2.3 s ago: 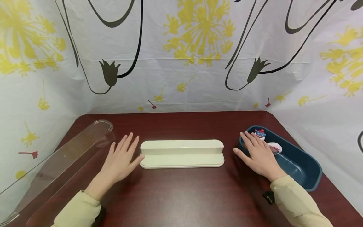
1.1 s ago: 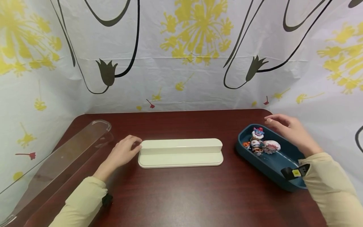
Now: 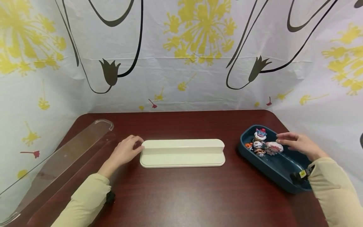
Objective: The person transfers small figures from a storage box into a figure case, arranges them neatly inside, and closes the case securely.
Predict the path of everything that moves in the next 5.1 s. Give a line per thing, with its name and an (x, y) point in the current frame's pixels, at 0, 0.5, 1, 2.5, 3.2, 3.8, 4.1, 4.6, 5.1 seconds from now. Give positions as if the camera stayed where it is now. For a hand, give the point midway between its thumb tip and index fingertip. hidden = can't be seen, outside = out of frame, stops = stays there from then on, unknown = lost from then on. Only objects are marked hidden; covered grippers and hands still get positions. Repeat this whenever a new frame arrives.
white and pink figure: (274, 148) (274, 148) (273, 148) (276, 146) (279, 139) (268, 134) (257, 133) (240, 135) (227, 141)
right hand: (281, 138) (281, 142) (279, 144) (281, 144) (285, 136) (273, 130) (262, 129) (243, 131) (230, 138)

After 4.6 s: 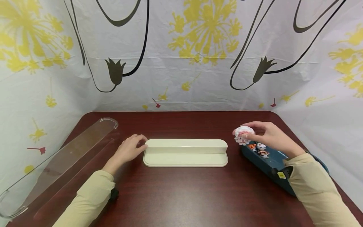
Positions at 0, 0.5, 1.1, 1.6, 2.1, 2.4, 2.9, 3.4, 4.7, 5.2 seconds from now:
white and pink figure: (244, 135) (230, 141) (213, 148) (198, 152) (185, 153) (179, 152) (170, 152) (163, 154) (157, 155) (157, 154)
right hand: (247, 132) (233, 138) (216, 146) (200, 150) (187, 151) (181, 150) (171, 151) (165, 152) (159, 153) (159, 153)

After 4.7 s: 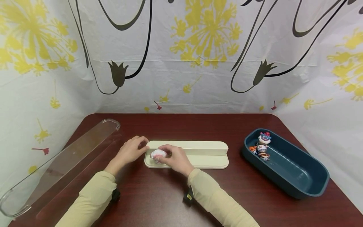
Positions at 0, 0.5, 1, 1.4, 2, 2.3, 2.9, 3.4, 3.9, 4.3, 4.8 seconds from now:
right hand: (160, 154) (161, 154) (161, 154) (164, 152) (179, 145) (190, 143) (211, 137) (228, 133) (246, 132) (259, 133) (272, 135)

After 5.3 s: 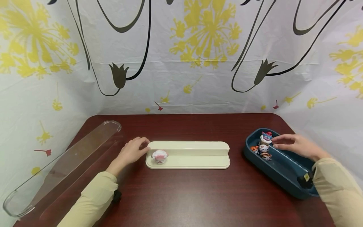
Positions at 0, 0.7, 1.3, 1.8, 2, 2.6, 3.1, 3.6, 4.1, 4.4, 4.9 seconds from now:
small orange-haired figure: (265, 156) (265, 156) (265, 156) (264, 156) (264, 156) (266, 156) (270, 153) (270, 146) (264, 142) (257, 140) (242, 139)
right hand: (277, 143) (273, 154) (270, 156) (269, 156) (269, 156) (271, 155) (274, 151) (275, 144) (267, 140) (261, 138) (246, 137)

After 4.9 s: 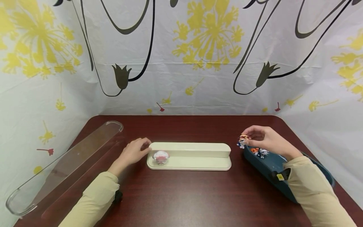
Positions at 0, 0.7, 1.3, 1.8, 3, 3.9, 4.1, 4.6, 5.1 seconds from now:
small orange-haired figure: (244, 141) (222, 147) (209, 152) (198, 156) (180, 161) (177, 159) stops
right hand: (248, 139) (227, 147) (214, 152) (202, 156) (183, 161) (180, 159) stops

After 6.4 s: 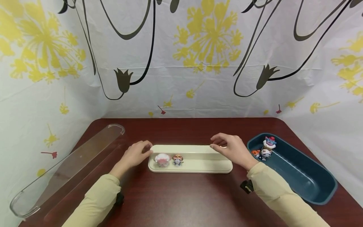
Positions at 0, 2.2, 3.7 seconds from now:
right hand: (213, 144) (276, 139) (272, 152)

